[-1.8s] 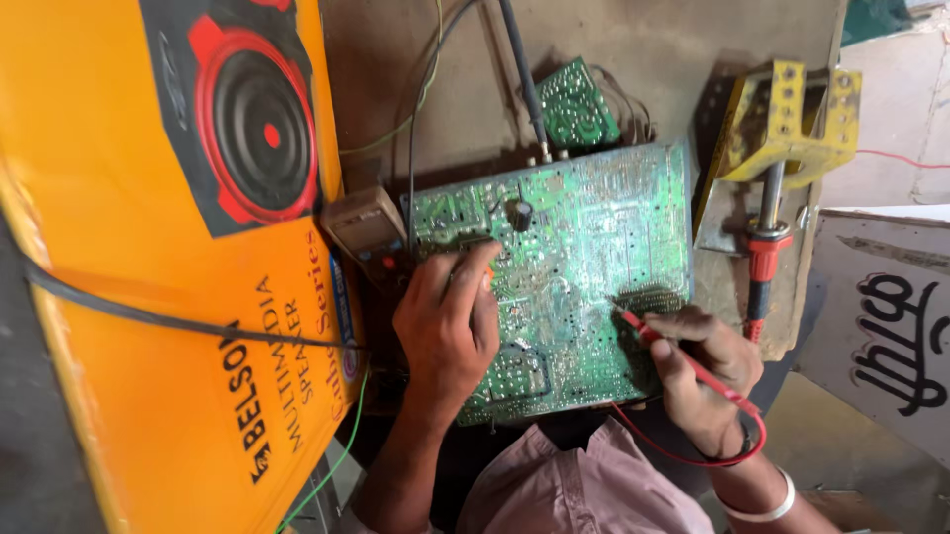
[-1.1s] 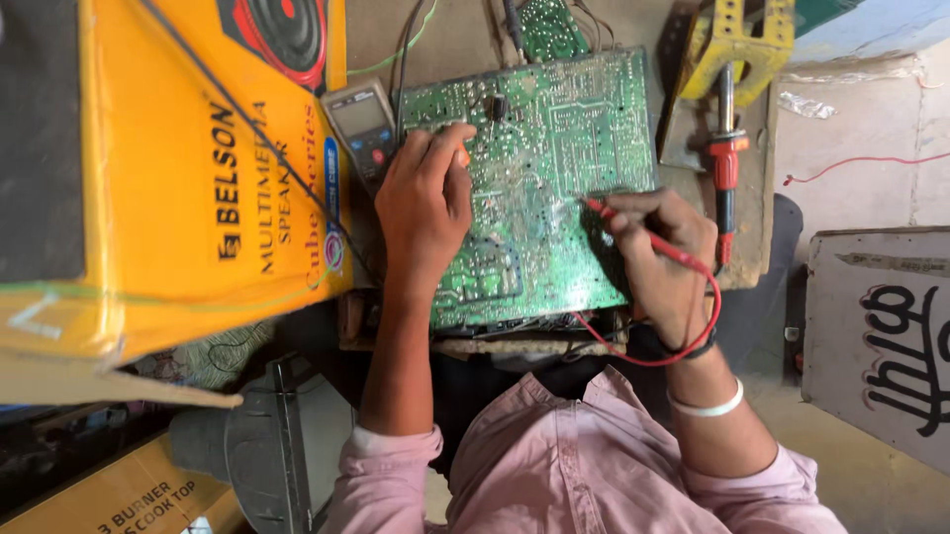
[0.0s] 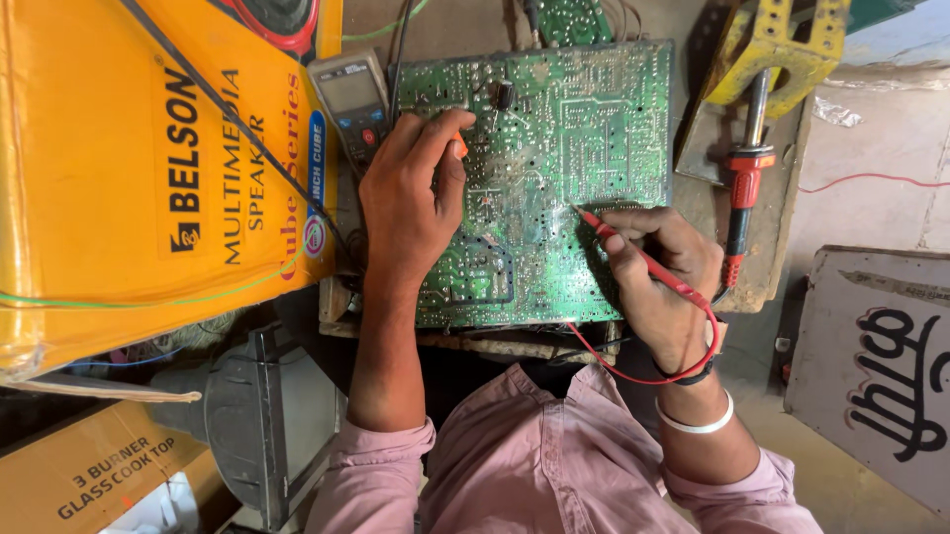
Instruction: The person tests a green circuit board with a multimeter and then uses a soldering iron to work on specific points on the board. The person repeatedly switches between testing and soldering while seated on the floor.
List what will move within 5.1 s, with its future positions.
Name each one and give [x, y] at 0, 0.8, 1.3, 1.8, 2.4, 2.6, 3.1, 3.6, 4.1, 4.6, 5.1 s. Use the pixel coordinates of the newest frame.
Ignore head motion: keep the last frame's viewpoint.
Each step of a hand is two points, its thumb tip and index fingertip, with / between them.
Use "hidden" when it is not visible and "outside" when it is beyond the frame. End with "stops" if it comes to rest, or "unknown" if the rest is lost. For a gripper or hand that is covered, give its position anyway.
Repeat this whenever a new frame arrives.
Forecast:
red multimeter probe: [634, 254] [627, 252] [613, 242] [620, 241] [657, 206] [662, 205] [649, 213] [650, 224] stops
right hand: [618, 234]/[616, 221] [601, 233]/[605, 214] [589, 233]/[603, 216] [595, 232]/[607, 210] [633, 192]/[638, 170] [641, 195]/[647, 179] [622, 202]/[631, 182] [633, 212]/[633, 199] [635, 204]/[635, 197] [640, 206]/[638, 192] [638, 208]/[631, 196]

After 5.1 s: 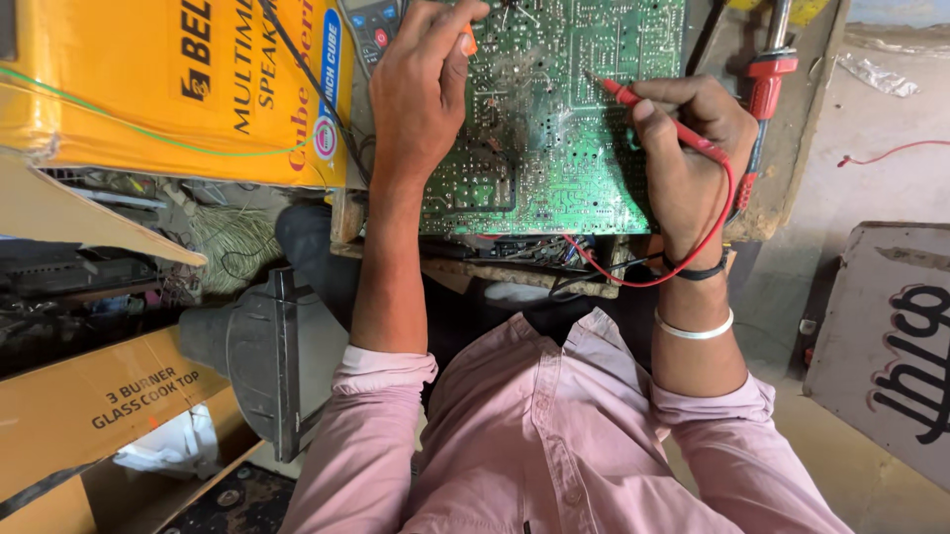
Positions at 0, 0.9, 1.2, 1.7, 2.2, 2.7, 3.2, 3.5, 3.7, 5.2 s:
red multimeter probe: [663, 120] [666, 108] [661, 111] [660, 111] [659, 113] [660, 105] [664, 102] [662, 104] [660, 105] [541, 247]
right hand: [647, 104]/[641, 94] [650, 102]/[648, 94] [641, 99]/[643, 89] [640, 106]/[641, 97] [644, 103]/[643, 95] [644, 100]/[645, 94] [649, 109]/[648, 100] [649, 115]/[650, 103] [649, 112]/[651, 102] [629, 308]/[590, 275]

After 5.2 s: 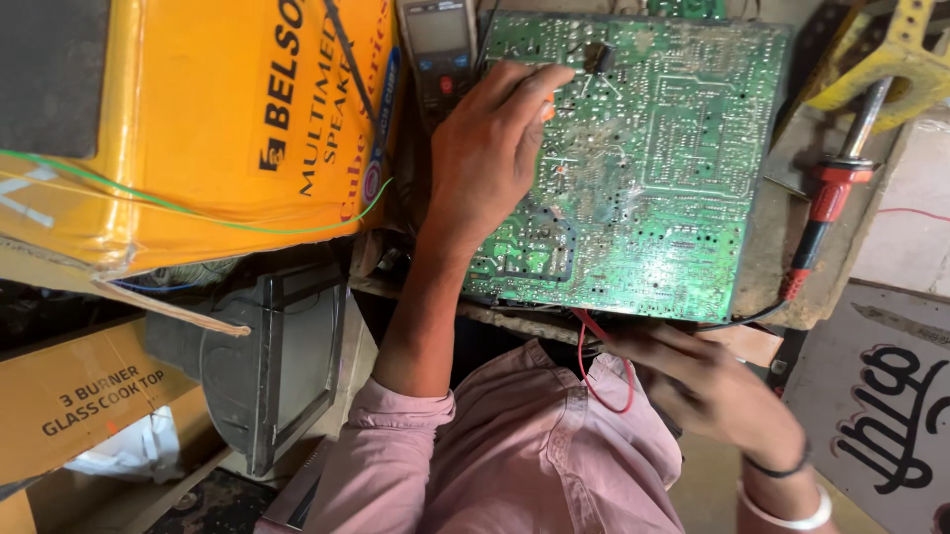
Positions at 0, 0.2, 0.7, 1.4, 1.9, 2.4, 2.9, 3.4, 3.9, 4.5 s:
red and black soldering iron: [836, 187] [836, 187] [829, 182] [876, 304] [689, 205] [665, 205] stops
left hand: [541, 109]/[563, 68] [538, 110]/[558, 69] [539, 104]/[562, 62] [538, 111]/[562, 66] [538, 115]/[564, 66] [541, 111]/[568, 62] [543, 112]/[566, 61] [543, 108]/[565, 56] [552, 104]/[543, 70] [550, 108]/[550, 65]
right hand: [660, 383]/[626, 345] [818, 338]/[816, 330] [822, 251]/[787, 205] [934, 357]/[893, 318] [708, 215]/[705, 197] [673, 227]/[685, 200] [669, 237]/[688, 201] [659, 247]/[680, 209] [659, 244]/[680, 206] [666, 244]/[680, 202]

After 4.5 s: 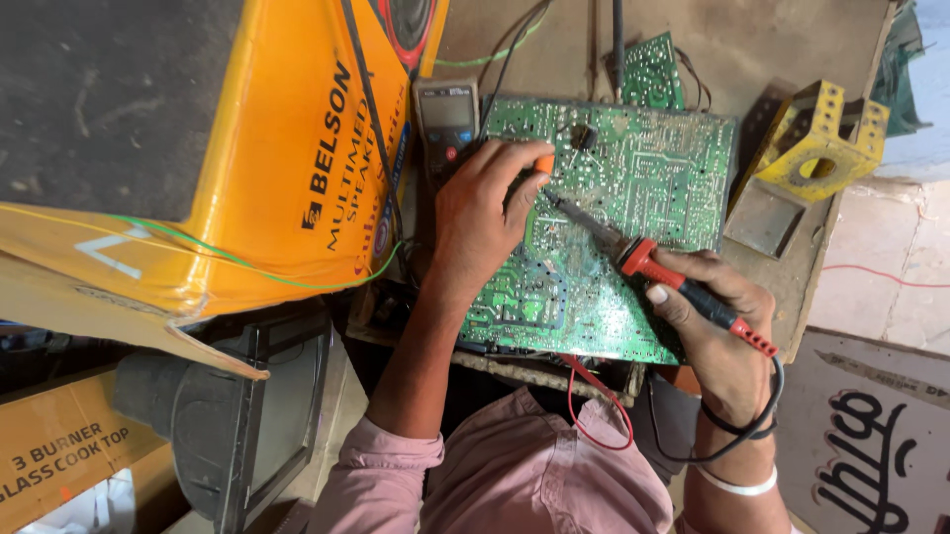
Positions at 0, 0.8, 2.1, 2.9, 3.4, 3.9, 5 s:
red and black soldering iron: [646, 264] [648, 262] [910, 295] [847, 250] [790, 235] stops
small orange capacitor: [543, 163] [549, 164] [578, 162] [561, 159] stops
left hand: [544, 175]/[545, 141] [545, 175]/[556, 142] [572, 169]/[585, 141] [555, 169]/[566, 139] [553, 172]/[563, 140] [551, 171]/[563, 137] [542, 176]/[557, 146]
right hand: [650, 294]/[660, 257] [652, 288]/[663, 254] [894, 316]/[897, 302] [821, 273]/[847, 256] [816, 267]/[830, 248] [813, 263]/[813, 268] [627, 268]/[648, 214]

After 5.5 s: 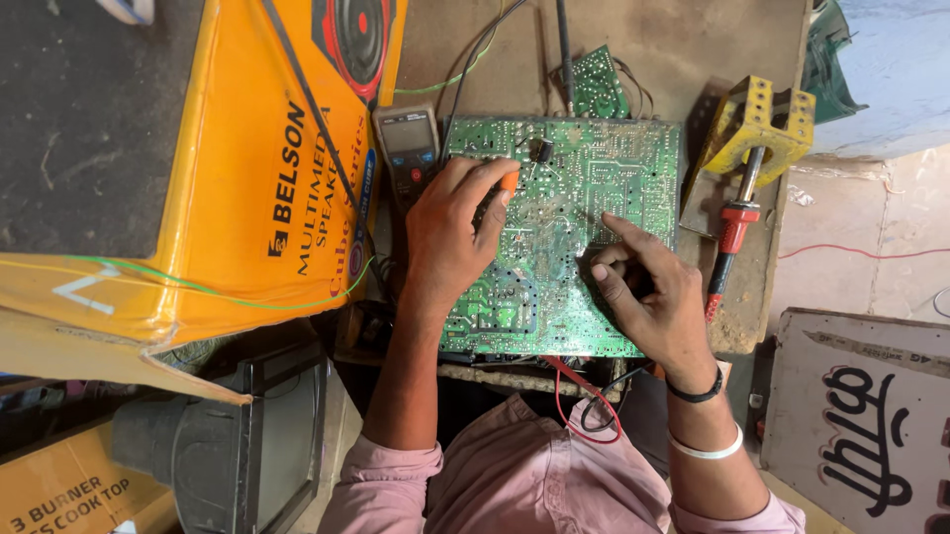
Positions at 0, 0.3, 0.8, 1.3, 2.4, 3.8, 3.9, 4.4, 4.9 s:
left hand: [506, 193]/[511, 159] [515, 198]/[515, 161] [510, 188]/[510, 164] [514, 199]/[505, 160] [505, 192]/[498, 158] stops
right hand: [596, 268]/[612, 217] [602, 268]/[615, 216] [600, 268]/[604, 236] [601, 269]/[603, 238] [597, 263]/[595, 233] [598, 262]/[600, 230] stops

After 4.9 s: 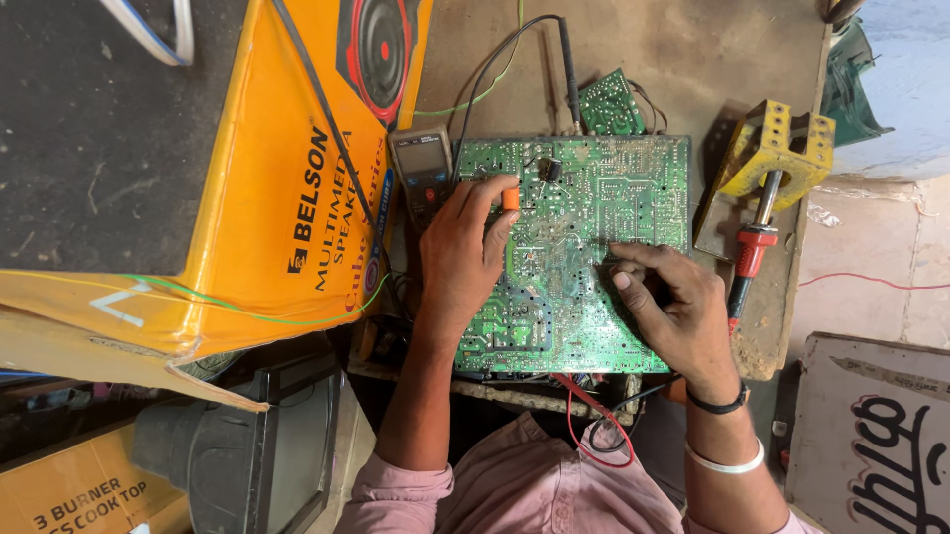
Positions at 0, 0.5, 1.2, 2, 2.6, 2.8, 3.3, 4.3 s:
small orange capacitor: [511, 199] [511, 201] [518, 200] [519, 199] [519, 195] [523, 195] [516, 201] [443, 159]
left hand: [517, 213]/[510, 179] [517, 213]/[511, 180] [524, 213]/[518, 179] [524, 212]/[520, 180] [522, 213]/[518, 179] [525, 214]/[521, 180] [522, 210]/[519, 182] [449, 166]/[430, 149]
right hand: [618, 277]/[618, 249] [618, 277]/[620, 249] [657, 284]/[654, 265] [847, 327]/[839, 322] [838, 348]/[815, 343] [682, 528]/[673, 491] outside/[544, 508] [557, 511]/[538, 479]

